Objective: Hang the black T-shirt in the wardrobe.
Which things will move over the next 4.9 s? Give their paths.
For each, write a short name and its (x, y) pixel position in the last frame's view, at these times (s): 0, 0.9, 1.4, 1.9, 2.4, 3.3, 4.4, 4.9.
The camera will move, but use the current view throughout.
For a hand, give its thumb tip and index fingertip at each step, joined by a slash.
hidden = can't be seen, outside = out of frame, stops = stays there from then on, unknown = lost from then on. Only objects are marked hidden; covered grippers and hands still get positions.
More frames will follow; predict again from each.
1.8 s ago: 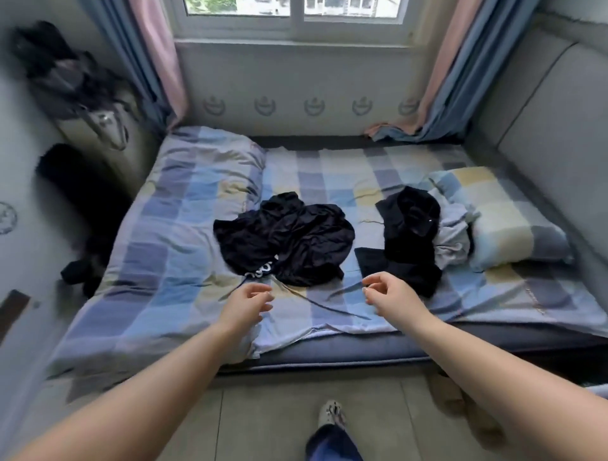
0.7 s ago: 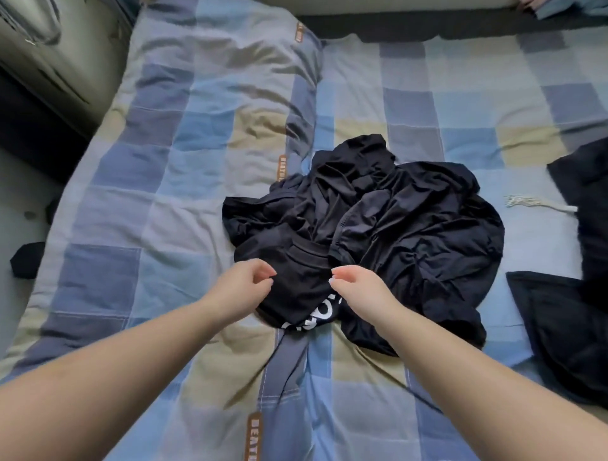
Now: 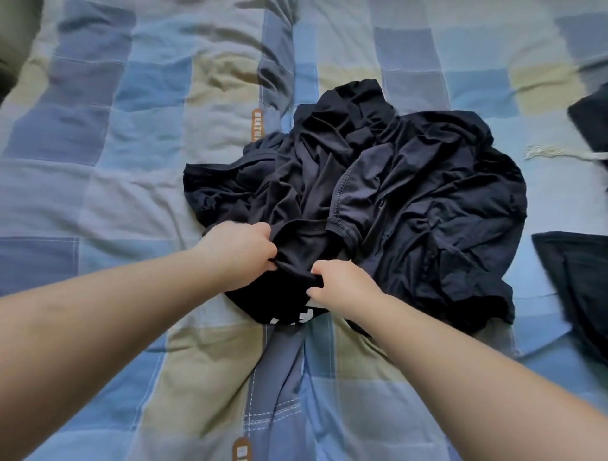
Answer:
black T-shirt with white lettering: (318, 242) outside hidden hidden hidden hidden hidden hidden

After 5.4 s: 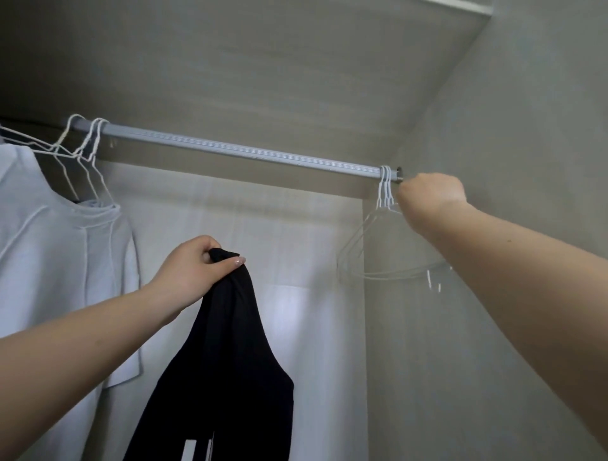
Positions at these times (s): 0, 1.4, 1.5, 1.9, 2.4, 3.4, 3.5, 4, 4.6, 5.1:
black T-shirt with white lettering: (223, 371) outside outside outside outside outside outside outside outside outside
white wire hanger: (389, 238) (260, 249) (259, 250) (244, 272) (202, 327) (155, 373) (140, 375) (107, 426) (185, 405) (204, 391)
left hand: (243, 255)/(224, 262) (128, 305)/(110, 318) (119, 308)/(102, 319) (116, 305)/(102, 319) (159, 301)/(141, 316) (138, 293)/(135, 288) (119, 294)/(115, 287) (125, 352)/(134, 328) (151, 370)/(162, 339) (131, 362)/(67, 399)
right hand: (422, 197)/(413, 192) (332, 224)/(348, 224) (330, 228)/(345, 227) (317, 240)/(333, 236) (279, 291)/(299, 291) outside outside outside/(273, 457) (264, 438)/(282, 423) (271, 460)/(285, 443)

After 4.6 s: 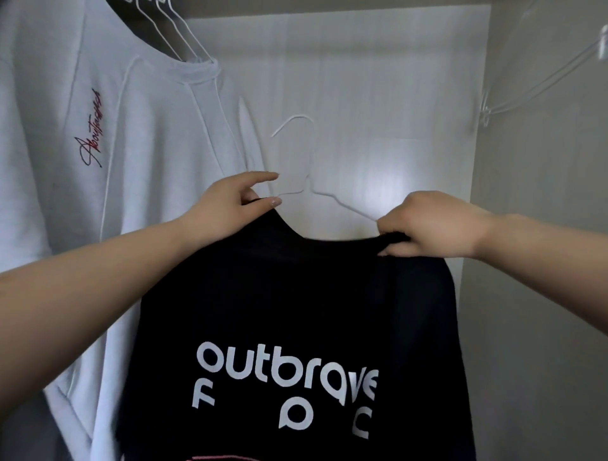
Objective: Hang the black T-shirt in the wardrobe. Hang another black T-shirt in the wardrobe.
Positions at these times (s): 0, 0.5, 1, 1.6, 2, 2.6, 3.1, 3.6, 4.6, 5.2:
black T-shirt with white lettering: (295, 347) (298, 341) (300, 310) (239, 226) (197, 140) (155, 144) (150, 191) (150, 191) hidden hidden
white wire hanger: (309, 223) (322, 215) (303, 191) (263, 106) (211, 1) outside (177, 21) (177, 21) hidden hidden
left hand: (278, 196)/(280, 173) (260, 193)/(223, 218) (258, 165)/(245, 197) (229, 103)/(252, 117) (165, 43)/(183, 19) (127, 29)/(131, 6) (133, 76)/(126, 45) outside unknown
right hand: (379, 249)/(395, 238) (387, 263)/(397, 255) (352, 199)/(347, 197) (231, 110)/(234, 119) outside/(175, 4) outside/(133, 11) (144, 82)/(152, 65) (31, 257)/(14, 236) unknown

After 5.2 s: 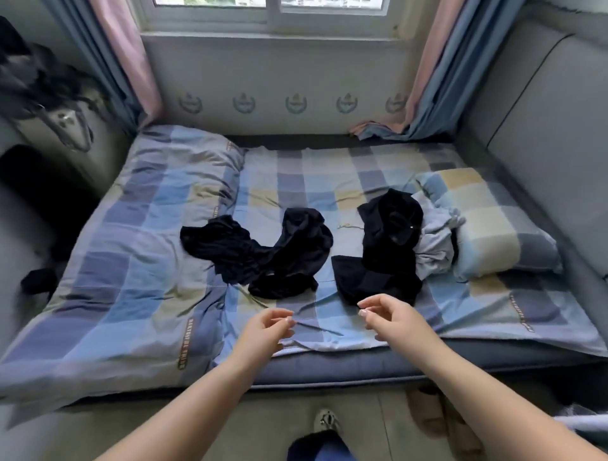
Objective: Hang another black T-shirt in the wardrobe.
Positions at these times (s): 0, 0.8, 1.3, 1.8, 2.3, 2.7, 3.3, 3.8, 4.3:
plain black T-shirt with white tag: (295, 257) (295, 257) (296, 256) (288, 260) (295, 219) (324, 196) (379, 182) outside hidden
left hand: (290, 319)/(295, 317) (259, 285)/(260, 282) (256, 287)/(256, 285) (252, 271)/(250, 269) (249, 197)/(244, 195) (242, 121)/(235, 115) (341, 44)/(330, 33) outside unknown
right hand: (361, 313)/(358, 310) (296, 265)/(295, 262) (284, 268)/(283, 265) (292, 253)/(292, 252) (340, 179)/(311, 179) (374, 126)/(353, 120) (524, 83)/(492, 97) unknown

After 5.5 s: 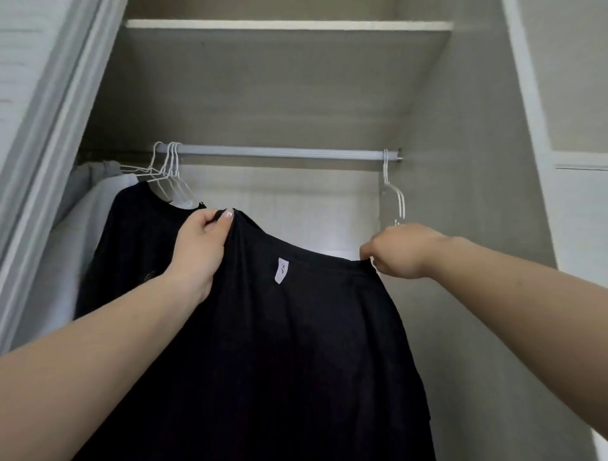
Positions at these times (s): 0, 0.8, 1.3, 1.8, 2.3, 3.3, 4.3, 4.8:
plain black T-shirt with white tag: (304, 352) (263, 284) (259, 290) (199, 327) (170, 359) (182, 427) (177, 452) (179, 452)
white wire hanger: (391, 200) (383, 211) (339, 192) (287, 227) (251, 271) (239, 289) (209, 296) (226, 312)
left hand: (230, 207)/(235, 218) (266, 190)/(268, 199) (250, 210)/(252, 214) (209, 248)/(209, 249) (212, 263)/(210, 264) (205, 286)/(215, 280) (175, 305)/(182, 297) (186, 308)/(195, 302)
right hand: (373, 256)/(361, 259) (413, 187)/(406, 184) (389, 151)/(386, 149) (343, 192)/(349, 192) (312, 242)/(314, 242) (198, 410)/(205, 371) (211, 410)/(222, 411) (242, 411)/(247, 423)

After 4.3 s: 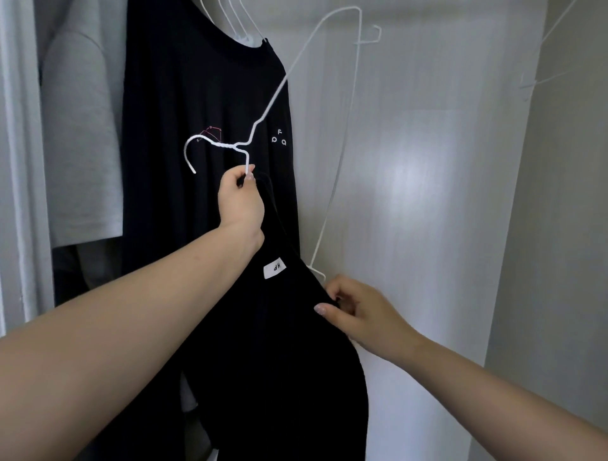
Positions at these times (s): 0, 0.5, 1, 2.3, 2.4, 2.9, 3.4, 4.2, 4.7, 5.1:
plain black T-shirt with white tag: (280, 347) (280, 345) (317, 363) (354, 384) (358, 385) (351, 370) (392, 340) (285, 152) (239, 121) (228, 122)
white wire hanger: (299, 157) (329, 178) (308, 244) (378, 265) (377, 264) (360, 250) (371, 224) outside outside outside
left hand: (248, 175)/(256, 165) (265, 179)/(276, 171) (275, 213)/(277, 226) (310, 238)/(308, 235) (308, 239)/(315, 235) (289, 228)/(303, 228) (362, 203)/(365, 197) (267, 29)/outside (207, 10)/outside outside
right hand: (315, 305)/(329, 308) (347, 307)/(352, 320) (411, 305)/(405, 288) (421, 284)/(413, 282) (426, 282)/(415, 281) (447, 285)/(425, 277) (376, 224)/(375, 223) (256, 4)/(255, 25) outside outside

